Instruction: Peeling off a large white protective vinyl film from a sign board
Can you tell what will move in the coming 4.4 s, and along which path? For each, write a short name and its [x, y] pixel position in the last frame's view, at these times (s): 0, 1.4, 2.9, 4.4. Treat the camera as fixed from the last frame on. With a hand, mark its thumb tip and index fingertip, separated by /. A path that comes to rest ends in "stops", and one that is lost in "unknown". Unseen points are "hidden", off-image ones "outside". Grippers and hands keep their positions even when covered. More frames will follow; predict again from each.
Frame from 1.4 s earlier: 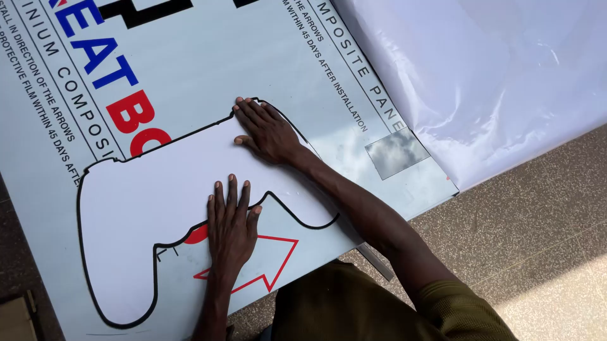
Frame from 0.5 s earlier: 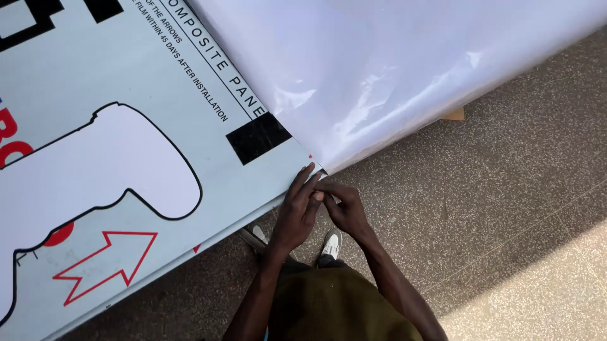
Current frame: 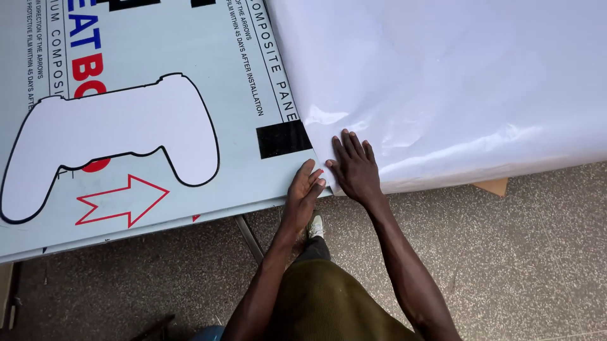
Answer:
large white vinyl sheet: [446, 90] [454, 95] [421, 104] [395, 115]
left hand: [325, 182]/[312, 161] [320, 130]/[303, 112] [374, 147]/[352, 127] [389, 126]/[379, 112]
right hand: [326, 159]/[333, 139] [406, 145]/[409, 123] [438, 106]/[442, 89] [401, 123]/[404, 100]

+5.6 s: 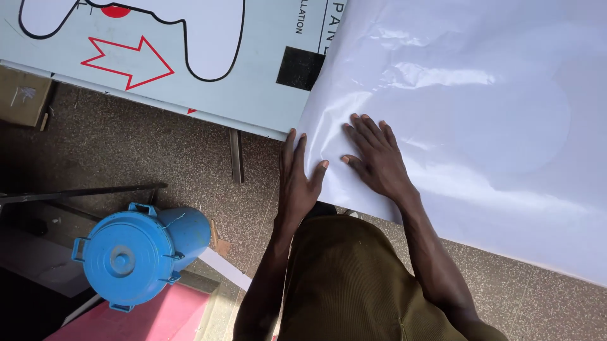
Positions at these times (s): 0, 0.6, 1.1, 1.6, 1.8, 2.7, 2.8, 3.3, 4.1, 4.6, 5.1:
large white vinyl sheet: [465, 118] [505, 128] [515, 90] [514, 80] [536, 96] [500, 71] [502, 57] [500, 66] [482, 132] [488, 138] [508, 134]
left hand: [326, 163]/[304, 135] [377, 176]/[385, 158] [402, 130]/[403, 89] [335, 126]/[331, 85] [330, 68]/[319, 30] [385, 90]/[379, 70] [375, 76]/[371, 46] [268, 62]/[322, 40] [330, 154]/[333, 129] [340, 152]/[341, 142] [360, 145]/[362, 148]
right hand: [341, 157]/[345, 124] [416, 177]/[396, 133] [444, 150]/[467, 137] [425, 151]/[433, 139] [431, 155]/[445, 139] [358, 134]/[370, 104] [359, 124]/[369, 97] [322, 93]/[332, 45] [381, 145]/[395, 130] [348, 151]/[360, 131] [358, 150]/[368, 140]

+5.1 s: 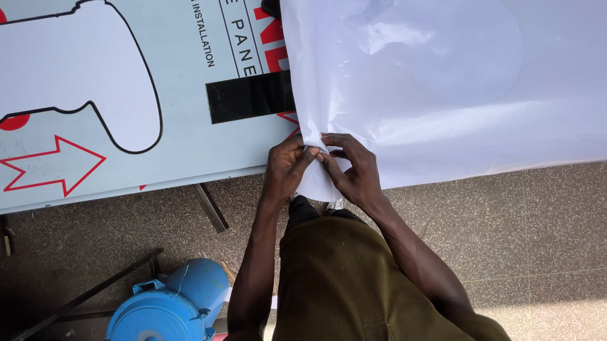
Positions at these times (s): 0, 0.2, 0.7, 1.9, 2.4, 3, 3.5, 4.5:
large white vinyl sheet: [446, 85] [440, 83] [429, 85] [415, 84] [421, 74] outside stops
long white paper strip: hidden hidden hidden [424, 119] [432, 117] [510, 126] [577, 142] outside
left hand: [318, 149]/[322, 150] [315, 148]/[317, 161] [314, 146]/[314, 151] [233, 135]/[223, 112] [375, 148]/[356, 112] [470, 98]/[452, 77] outside outside
right hand: [319, 154]/[324, 141] [317, 154]/[323, 143] [319, 151]/[318, 145] [485, 134]/[479, 132] [504, 135]/[501, 133] outside outside outside

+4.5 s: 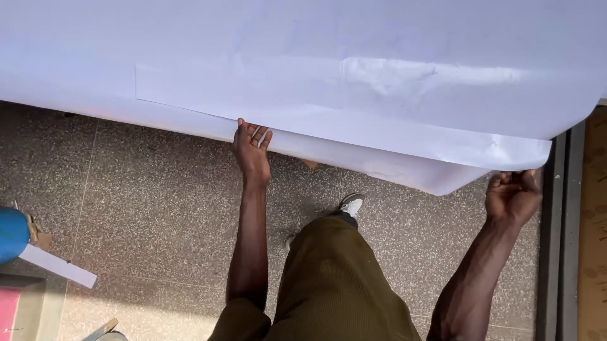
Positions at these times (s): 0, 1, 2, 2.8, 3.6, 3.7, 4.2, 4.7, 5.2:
long white paper strip: [341, 121] [423, 141] [538, 210] [492, 221] [506, 230] [512, 234] [492, 196] [503, 201] outside
left hand: [240, 123]/[247, 119] [429, 148]/[423, 145] [502, 209]/[467, 186] [463, 225]/[450, 216] [518, 244]/[508, 237] [517, 247]/[507, 238] [390, 153]/[381, 133] [584, 223]/[572, 238] outside
right hand: [523, 171]/[528, 164] [576, 152]/[574, 148] outside outside [569, 251]/[544, 240] [566, 250]/[564, 252] outside [541, 247]/[539, 248] outside

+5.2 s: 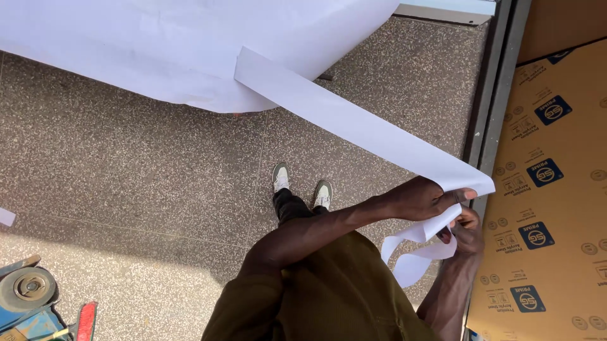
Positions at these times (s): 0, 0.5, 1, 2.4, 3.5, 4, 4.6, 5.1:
long white paper strip: [417, 159] [406, 166] [242, 182] [23, 62] [49, 76] [70, 88] [34, 82] [4, 89]
left hand: [474, 192]/[457, 206] [417, 183]/[420, 169] [89, 192]/[103, 169] outside [48, 84]/[74, 65] [66, 84]/[92, 72] [34, 81]/[59, 69] outside/[19, 62]
right hand: [448, 220]/[444, 214] [401, 203]/[405, 205] [328, 193]/[328, 194] [91, 56]/[78, 61] [76, 70]/[55, 55] [119, 76]/[98, 59] [53, 29]/[64, 46] [40, 87]/[42, 85]

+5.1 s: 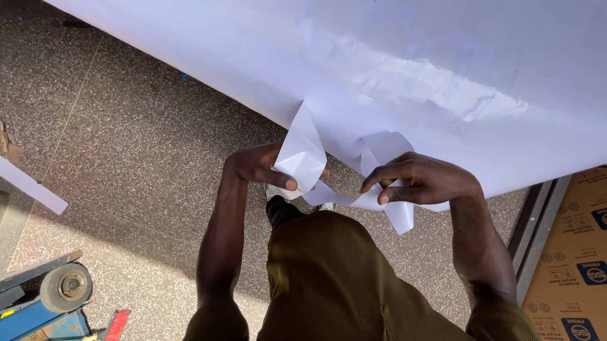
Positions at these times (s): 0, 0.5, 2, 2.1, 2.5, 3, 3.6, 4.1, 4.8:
long white paper strip: [318, 185] [326, 191] [327, 188] [327, 187] [315, 176] [314, 140] [313, 201] [333, 175] [338, 190]
left hand: [300, 191]/[326, 158] [321, 218]/[343, 199] [326, 123]/[335, 144] [335, 123]/[342, 121] [317, 78]/[329, 64] [208, 47]/[211, 18] [303, 133]/[299, 102] [324, 155]/[330, 159] [330, 134]/[328, 132]
right hand: [378, 204]/[364, 194] [335, 169]/[312, 179] [334, 213]/[332, 217] [333, 216]/[333, 219] [351, 203]/[343, 193] [387, 198]/[377, 180] [364, 219]/[351, 200] [337, 199]/[328, 166] [346, 192]/[331, 167]

